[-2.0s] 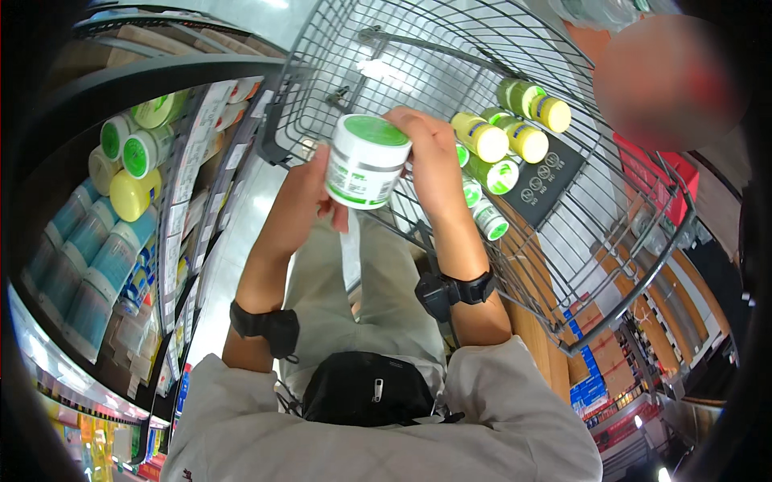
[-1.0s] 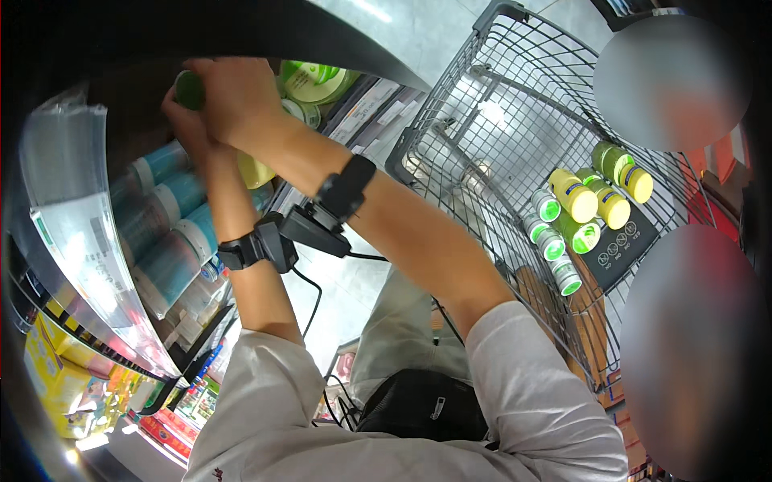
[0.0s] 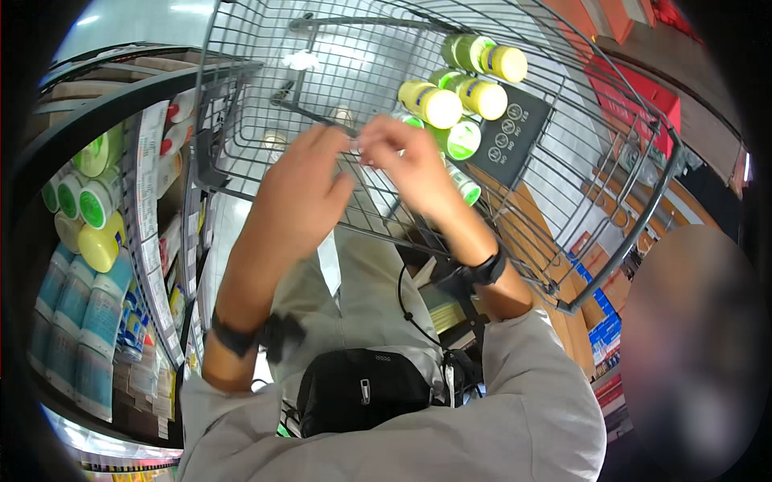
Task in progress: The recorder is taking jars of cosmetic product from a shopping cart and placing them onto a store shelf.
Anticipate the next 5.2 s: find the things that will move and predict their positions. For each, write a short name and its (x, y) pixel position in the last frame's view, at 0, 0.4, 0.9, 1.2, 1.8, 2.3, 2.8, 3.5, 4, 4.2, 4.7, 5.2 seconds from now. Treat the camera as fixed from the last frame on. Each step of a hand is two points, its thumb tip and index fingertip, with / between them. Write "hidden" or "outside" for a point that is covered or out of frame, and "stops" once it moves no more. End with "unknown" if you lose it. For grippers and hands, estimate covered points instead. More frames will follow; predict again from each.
white jar with green lid: (429, 164) (429, 164) (408, 161) (408, 134) (331, 162) (243, 173) (65, 258) hidden (38, 213) (39, 216) stops
left hand: (345, 171)/(343, 146) (405, 156)/(395, 151) (409, 165)/(400, 163) (398, 162)/(408, 133) (303, 188)/(314, 115) (219, 188)/(228, 151) (92, 235)/(48, 242) unknown
right hand: (365, 148)/(356, 146) (433, 166)/(440, 177) (413, 174)/(420, 173) (416, 165)/(410, 160) (362, 156)/(343, 113) (301, 111)/(275, 174) (90, 236)/(66, 204) (33, 224)/(30, 202) (104, 229)/(93, 226) (146, 191)/(135, 195) (380, 97)/(369, 94) (402, 155)/(412, 159)

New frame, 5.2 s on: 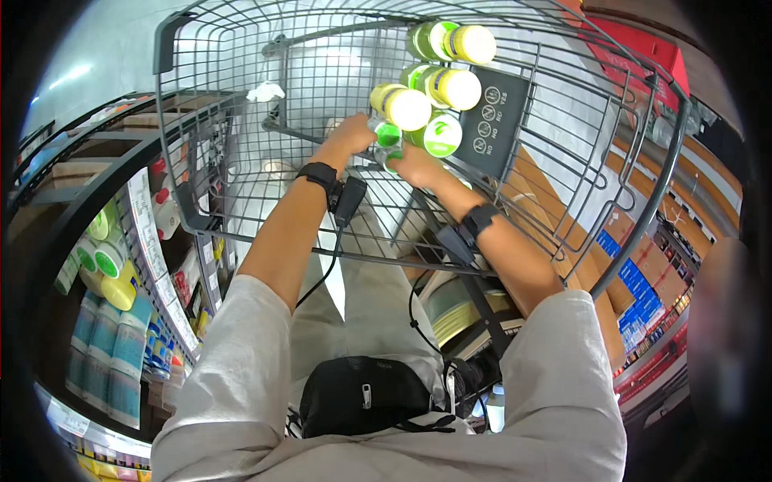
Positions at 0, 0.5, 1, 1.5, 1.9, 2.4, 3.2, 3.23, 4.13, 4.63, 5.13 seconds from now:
white jar with green lid: (386, 134) (369, 143) (319, 138) (256, 166) (195, 192) (138, 274) (101, 304) (98, 304) (75, 278) stops
white jar with green lid: (453, 189) (453, 189) (453, 189) (453, 189) (453, 189) (453, 189) (453, 189) (453, 189) (453, 189) (453, 189) (438, 193)
left hand: (378, 138)/(368, 124) (369, 141)/(364, 136) (305, 111)/(318, 121) (186, 187)/(226, 157) (191, 248)/(171, 197) (145, 292)/(118, 245) (117, 302)/(88, 293) (114, 299)/(84, 295) (98, 301)/(88, 294) (404, 165)/(394, 158) (444, 201)/(428, 182)
right hand: (387, 161)/(401, 161) (369, 154)/(375, 148) (341, 153)/(335, 123) (269, 153)/(248, 139) (225, 150)/(204, 209) (166, 295)/(124, 246) (124, 309)/(88, 284) (120, 307)/(86, 284) (158, 267)/(132, 260) (451, 183)/(457, 170) (453, 200)/(452, 185)

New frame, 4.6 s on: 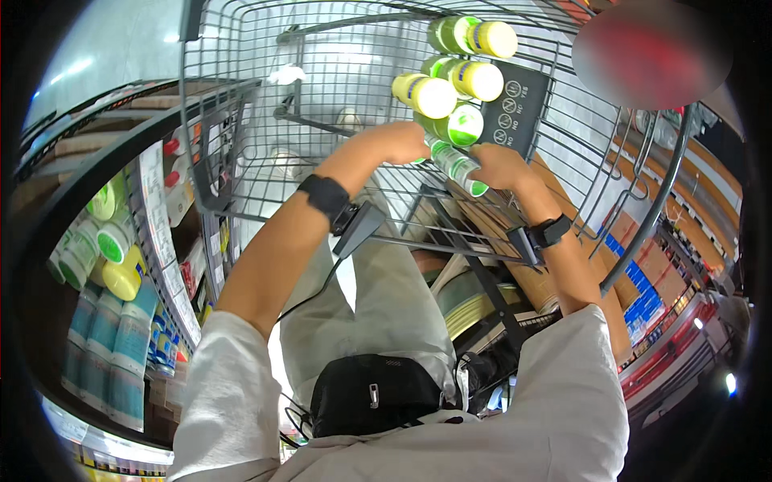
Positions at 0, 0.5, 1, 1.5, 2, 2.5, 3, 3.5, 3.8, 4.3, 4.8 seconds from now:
white jar with green lid: (472, 180) (456, 184) (432, 137) (256, 198) (213, 220) (96, 295) (46, 306) (51, 298) (54, 293) (46, 289) (46, 289)
left hand: (427, 153)/(416, 147) (461, 192)/(444, 173) (417, 175)/(414, 125) (251, 205)/(244, 161) (197, 221)/(214, 207) (105, 332)/(94, 289) (51, 318)/(51, 285) (46, 305)/(49, 279) (54, 314)/(54, 285) (311, 171)/(337, 164) (443, 165)/(435, 170)
right hand: (470, 174)/(475, 161) (471, 191)/(468, 177) (444, 145)/(433, 121) (288, 168)/(273, 151) (234, 198)/(234, 189) (122, 322)/(81, 268) (65, 305)/(47, 289) (58, 295)/(49, 278) (61, 296)/(51, 274) (396, 146)/(389, 147) (447, 169)/(455, 168)

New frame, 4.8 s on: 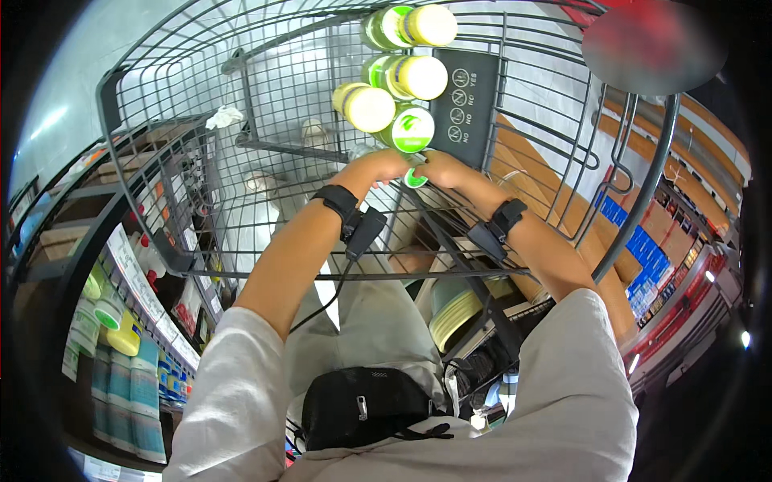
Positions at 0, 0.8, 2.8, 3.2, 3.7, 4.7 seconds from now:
white jar with green lid: (415, 174) (329, 137) (83, 369) stops
left hand: (405, 171)/(399, 176) (328, 177)/(333, 130) (90, 361)/(85, 371) (90, 356)/(83, 365) (88, 353)/(80, 350) (91, 349)/(92, 350)
right hand: (411, 173)/(423, 169) (361, 186)/(346, 142) (94, 360)/(69, 362) (92, 352)/(70, 343) stops

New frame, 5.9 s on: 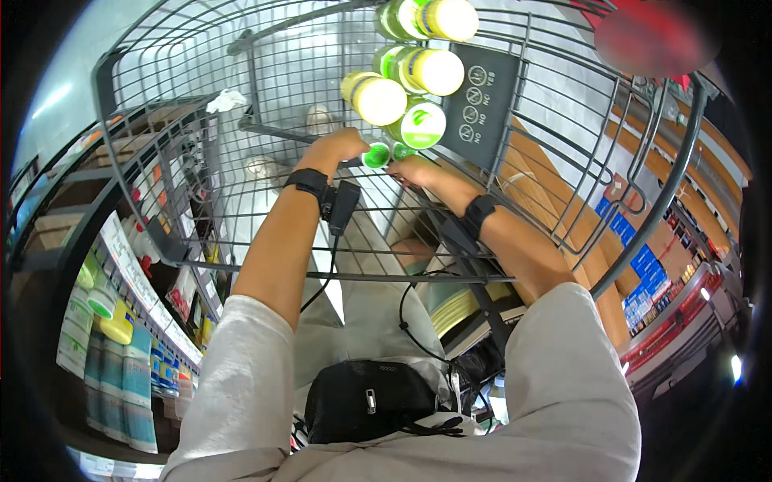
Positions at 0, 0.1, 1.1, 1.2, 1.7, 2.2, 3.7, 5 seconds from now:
white jar with green lid: (374, 154) (370, 156) (201, 213) (191, 234) (165, 292) (102, 341) (95, 327) (95, 327)
white jar with green lid: (403, 151) (403, 151) (403, 151) (403, 151) (403, 151) (403, 151) (404, 156) (235, 235)
left hand: (370, 150)/(352, 146) (365, 155)/(347, 150) (150, 203)/(208, 197) (140, 233)/(182, 203) (122, 283)/(148, 271) (111, 362)/(98, 347) (404, 164)/(392, 168) (238, 230)/(254, 207)
right hand: (383, 171)/(387, 174) (374, 169)/(378, 174) (243, 249)/(201, 172) (218, 251)/(185, 182) (160, 260)/(174, 272) (122, 353)/(85, 328) (403, 183)/(408, 163) (286, 244)/(217, 212)

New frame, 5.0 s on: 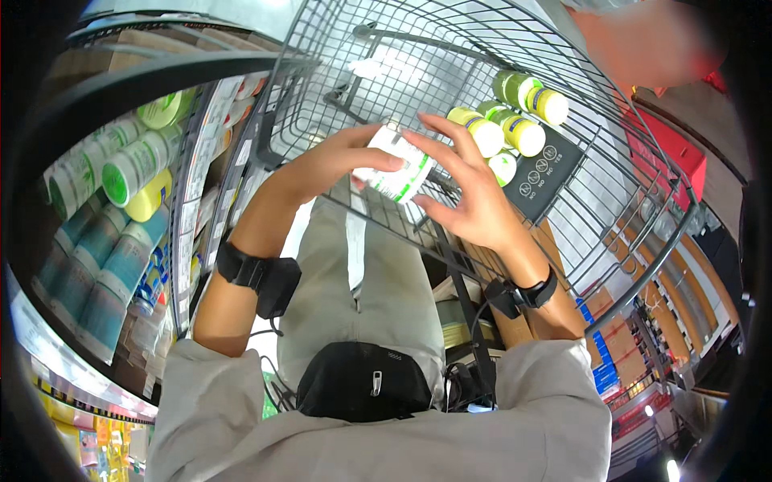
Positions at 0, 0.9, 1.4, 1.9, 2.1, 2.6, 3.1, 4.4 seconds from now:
white jar with green lid: (394, 165) (315, 165) (244, 172) (171, 197) (111, 224) (93, 211) (97, 204) hidden
wide green aloe gel tub: (499, 167) (499, 167) (499, 167) (499, 167) (499, 167) (499, 167) (499, 167) (468, 165)
left hand: (404, 162)/(399, 157) (291, 175)/(293, 176) (241, 182)/(227, 130) (202, 221)/(144, 177) (144, 231)/(87, 228) (115, 214)/(81, 233) (229, 182)/(215, 167) (454, 166)/(438, 147)
right hand: (430, 195)/(413, 137) (363, 134)/(318, 168) (268, 211)/(277, 136) (218, 238)/(199, 155) (154, 233)/(118, 175) (122, 214)/(96, 174) (317, 150)/(313, 113) (484, 178)/(487, 149)

